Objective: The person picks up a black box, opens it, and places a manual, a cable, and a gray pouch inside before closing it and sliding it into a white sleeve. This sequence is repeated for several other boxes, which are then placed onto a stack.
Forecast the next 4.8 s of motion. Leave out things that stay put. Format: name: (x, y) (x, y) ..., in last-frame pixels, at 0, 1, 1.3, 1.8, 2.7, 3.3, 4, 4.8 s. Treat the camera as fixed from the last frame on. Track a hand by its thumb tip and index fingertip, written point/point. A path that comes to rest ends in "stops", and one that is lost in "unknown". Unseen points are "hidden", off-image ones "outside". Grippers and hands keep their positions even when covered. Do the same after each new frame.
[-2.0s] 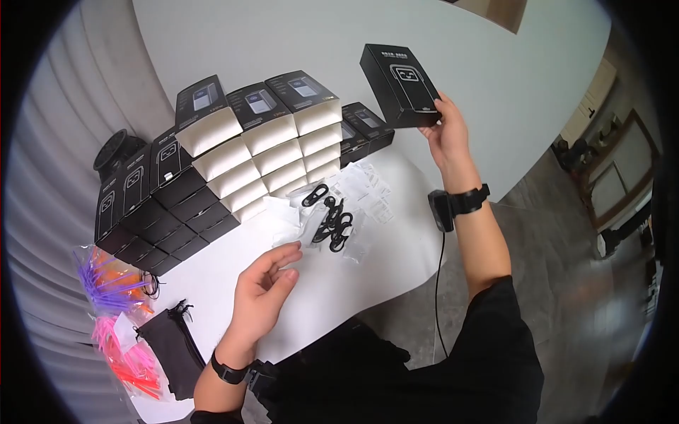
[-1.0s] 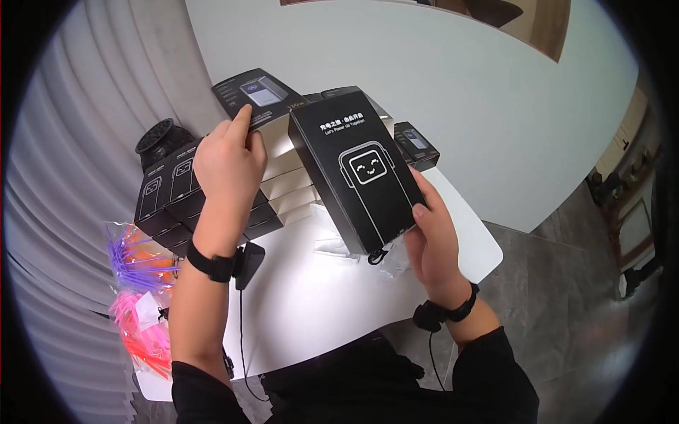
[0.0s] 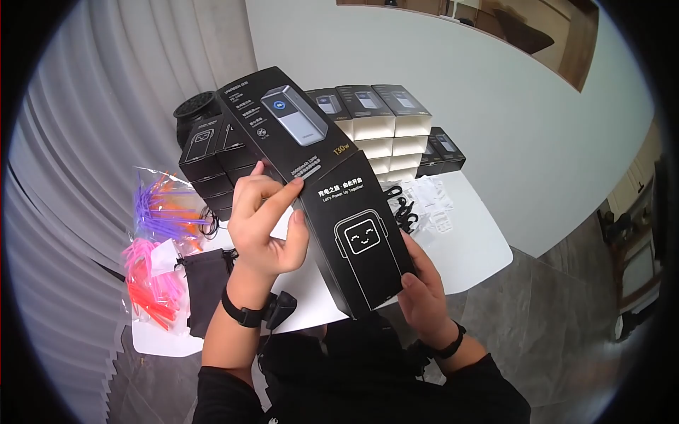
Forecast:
black box with robot face drawing: (354, 235) (338, 266) (343, 271) (366, 271) hidden hidden hidden hidden
dark printed 130W box sleeve with white interior: (286, 125) (256, 186) (275, 215) (301, 259) (346, 268) (441, 131) (428, 135) (439, 142)
left hand: (296, 209)/(299, 181) (289, 234)/(245, 197) (315, 259)/(273, 231) (240, 260)/(246, 229) (261, 268)/(278, 231) (313, 251)/(329, 258) (339, 233)/(355, 242) (280, 227)/(299, 231)
right hand: (402, 276)/(396, 233) (388, 269)/(377, 244) (382, 255)/(378, 230) (376, 239)/(362, 237) (396, 252)/(382, 240) (461, 132)/(457, 136) (438, 139)/(441, 145) (457, 120)/(451, 116)

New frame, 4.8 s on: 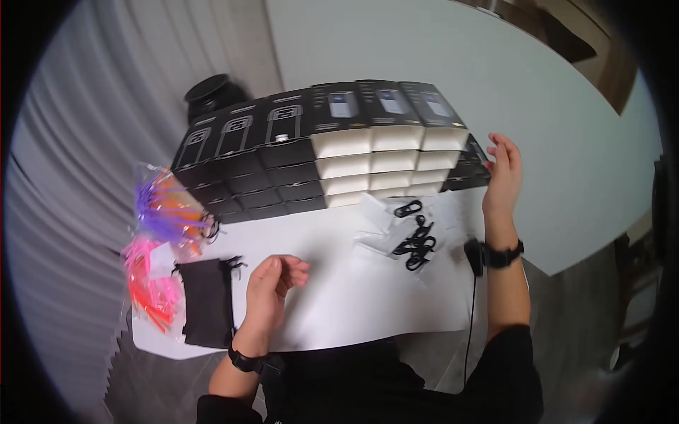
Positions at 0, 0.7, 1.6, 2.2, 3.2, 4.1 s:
black box with robot face drawing: (197, 148) (197, 148) (166, 163) (267, 296) (289, 305) (292, 304)
left hand: (275, 259)/(297, 262) (160, 170)/(164, 168) (143, 183)/(149, 172) (261, 340)/(247, 312) (268, 284)/(258, 256) (272, 323)/(260, 303)
right hand: (498, 144)/(492, 136) (215, 209)/(213, 176) (194, 213)/(194, 177) (297, 355)/(305, 317) (296, 277)/(302, 236) (340, 312)/(324, 296)

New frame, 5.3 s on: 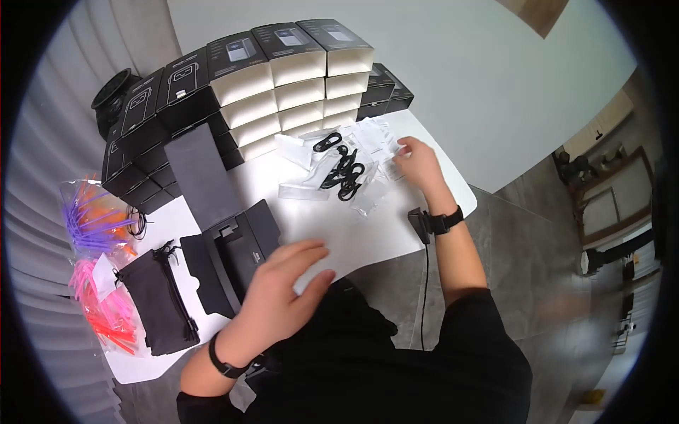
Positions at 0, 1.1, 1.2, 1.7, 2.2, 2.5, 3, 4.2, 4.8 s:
white folded paper manual: (373, 138) (373, 138) (373, 138) (368, 128) (365, 133) (377, 125) (380, 139) (214, 257) (232, 268)
left hand: (329, 277)/(326, 253) (394, 227)/(396, 230) (392, 229)/(394, 232) (389, 232)/(392, 236) (393, 234)/(396, 238) (366, 214)/(376, 215) (357, 234)/(366, 238) (217, 274)/(211, 256) (252, 307)/(236, 287)
right hand: (395, 157)/(400, 143) (364, 154)/(374, 147) (362, 157)/(372, 146) (363, 159)/(366, 135) (369, 142)/(375, 133) (379, 123)/(381, 113) (381, 132)/(384, 129) (224, 248)/(218, 236) (240, 261)/(232, 247)

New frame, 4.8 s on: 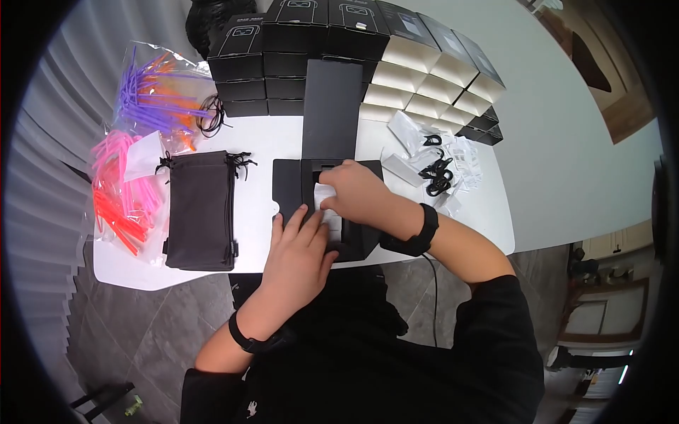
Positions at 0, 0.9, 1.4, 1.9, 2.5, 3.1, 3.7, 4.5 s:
white folded paper manual: (327, 207) (326, 188) stops
gray drawstring pouch: (201, 211) (208, 214) (210, 212) (210, 203) (308, 225) (315, 222) (335, 219) (335, 218)
coiled black cable: hidden hidden hidden hidden hidden (462, 165) (442, 167) (455, 155)
left hand: (331, 254)/(325, 228) (197, 166)/(197, 156) (189, 166)/(191, 164) (189, 170)/(191, 163) (319, 202)/(334, 198) (313, 218)/(330, 213) (334, 226)/(346, 219) (336, 224)/(350, 215)
right hand: (329, 205)/(327, 188) (268, 201)/(260, 180) (264, 203)/(255, 178) (294, 188)/(269, 173) (364, 228)/(357, 222) (366, 231)/(356, 226) (457, 162)/(448, 156) (464, 157)/(463, 149)

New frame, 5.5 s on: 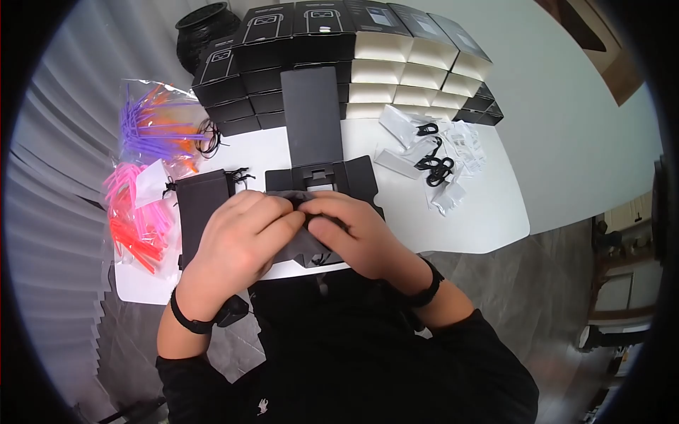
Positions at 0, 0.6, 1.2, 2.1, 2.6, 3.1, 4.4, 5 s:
gray drawstring pouch: (300, 228) (246, 224) (269, 236) (276, 235) (278, 239) (289, 235) (301, 230) (311, 246)
left hand: (282, 235)/(299, 216) (207, 179)/(166, 137) (258, 240)/(268, 234) (266, 252)/(272, 241) (261, 259)/(252, 251) (257, 252)/(250, 246) (277, 254)/(273, 257) (289, 264)/(275, 276)
right hand: (307, 235)/(306, 218) (280, 236)/(265, 216) (294, 250)/(283, 233) (301, 252)/(297, 238) (307, 255)/(311, 228) (324, 239)/(334, 232) (326, 244)/(330, 213) (324, 253)/(323, 237)

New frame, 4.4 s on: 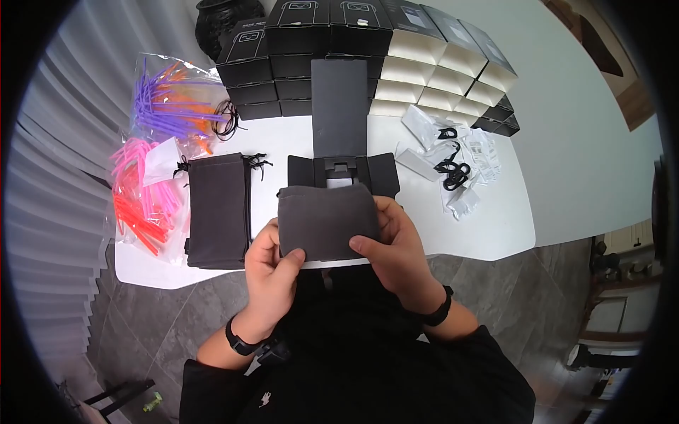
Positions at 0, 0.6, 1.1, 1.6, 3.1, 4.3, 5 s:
black box with robot face drawing: (342, 180) (342, 180) (342, 180) (342, 180) (342, 180) (357, 204) (346, 203)
gray drawstring pouch: (328, 223) (335, 239) (341, 243) (342, 256) (345, 216) (348, 204) hidden
left hand: (301, 245)/(296, 248) (311, 256)/(296, 268) (316, 246)/(305, 228) (318, 261)/(313, 262) (340, 193)/(340, 188) (340, 230)/(331, 200) (347, 267)/(348, 218)
right hand: (351, 239)/(357, 207) (348, 247)/(347, 231) (360, 253)/(364, 234) (365, 256)/(363, 239) (375, 207)/(376, 199) (375, 214)/(369, 196) (367, 115)/(372, 95)

